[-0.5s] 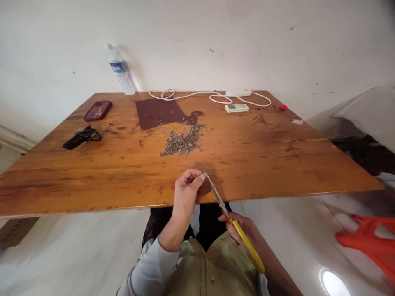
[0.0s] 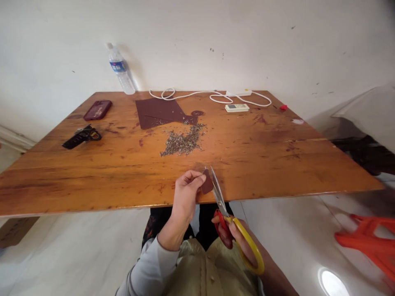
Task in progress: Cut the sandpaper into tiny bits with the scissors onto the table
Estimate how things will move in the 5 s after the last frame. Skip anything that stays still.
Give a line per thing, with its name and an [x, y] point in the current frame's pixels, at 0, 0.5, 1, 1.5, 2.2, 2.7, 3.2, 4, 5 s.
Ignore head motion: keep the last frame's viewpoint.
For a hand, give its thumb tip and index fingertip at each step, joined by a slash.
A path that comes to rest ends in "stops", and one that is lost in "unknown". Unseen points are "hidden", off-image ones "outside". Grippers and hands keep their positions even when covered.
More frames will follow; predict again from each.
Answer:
right hand: [231, 220]/[212, 224] [226, 219]/[217, 227] [227, 219]/[211, 223] [228, 222]/[215, 229] [223, 217]/[212, 224] [226, 218]/[209, 223] [227, 221]/[214, 227] [224, 221]/[215, 226] [222, 218]/[215, 227]

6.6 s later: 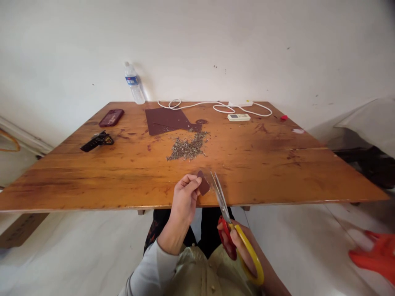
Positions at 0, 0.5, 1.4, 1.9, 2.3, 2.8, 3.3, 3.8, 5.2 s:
scissors with red and yellow handles: [228, 220] [228, 231] [225, 234] [225, 230] [223, 229] [222, 225] [223, 225] [222, 224] hidden
left hand: [206, 177]/[197, 185] [205, 179]/[195, 186] [208, 182]/[201, 187] [208, 182]/[200, 187] [206, 181]/[198, 185] [207, 180]/[199, 184] [210, 180]/[200, 186] [210, 182]/[201, 187] [213, 183]/[203, 189]
right hand: [230, 227]/[217, 233] [227, 240]/[221, 246] [225, 240]/[218, 254] [226, 234]/[216, 244] [223, 235]/[217, 247] [225, 233]/[215, 245] [223, 231]/[216, 244] [227, 232]/[214, 241] unknown

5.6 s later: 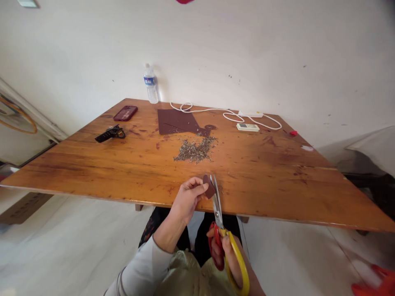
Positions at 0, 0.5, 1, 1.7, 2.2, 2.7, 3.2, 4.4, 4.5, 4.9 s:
right hand: [224, 234]/[210, 243] [222, 238]/[211, 244] [222, 238]/[214, 250] [221, 238]/[210, 245] [223, 237]/[211, 247] [221, 236]/[211, 247] [221, 237]/[209, 246] [219, 238]/[212, 249] [220, 237]/[211, 247] [220, 236]/[210, 244]

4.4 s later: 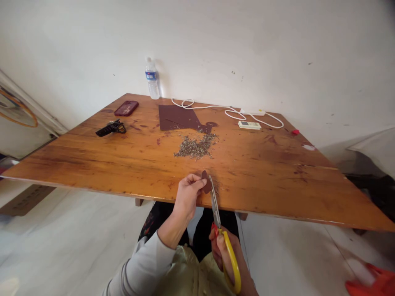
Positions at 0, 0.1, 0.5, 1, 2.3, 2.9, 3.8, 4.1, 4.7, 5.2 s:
right hand: [218, 233]/[211, 244] [219, 232]/[210, 242] [219, 231]/[208, 239] [220, 231]/[206, 234] [218, 232]/[209, 243] [219, 232]/[209, 239] [219, 232]/[209, 241] [220, 232]/[206, 237] [218, 232]/[211, 245] [220, 232]/[209, 237]

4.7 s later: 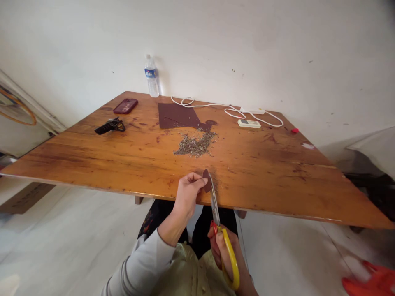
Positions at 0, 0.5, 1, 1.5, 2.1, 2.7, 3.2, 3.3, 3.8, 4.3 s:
scissors with red and yellow handles: [218, 224] [219, 224] [218, 223] [218, 224] [224, 222] [223, 222] [224, 223] [224, 224] [230, 224] hidden
left hand: [210, 179]/[202, 186] [212, 181]/[204, 186] [212, 178]/[202, 185] [211, 174]/[203, 179] [213, 179]/[203, 180] [211, 178]/[199, 180] [211, 179]/[202, 179] [211, 179]/[202, 180] [212, 179]/[204, 181] [218, 187]/[212, 189]
right hand: [217, 229]/[210, 242] [219, 229]/[208, 234] [218, 228]/[208, 238] [214, 231]/[207, 233] [221, 229]/[212, 232] [220, 229]/[211, 232] [220, 230]/[212, 233] [221, 229]/[212, 233] [225, 228]/[219, 231] unknown

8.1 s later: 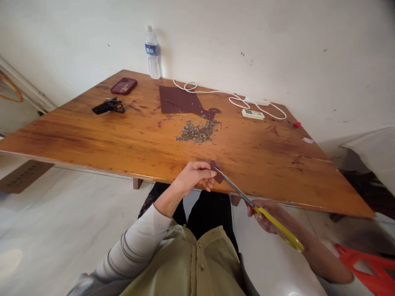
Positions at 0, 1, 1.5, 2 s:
left hand: [221, 175]/[211, 178] [222, 176]/[214, 179] [220, 174]/[211, 177] [215, 165]/[206, 170]

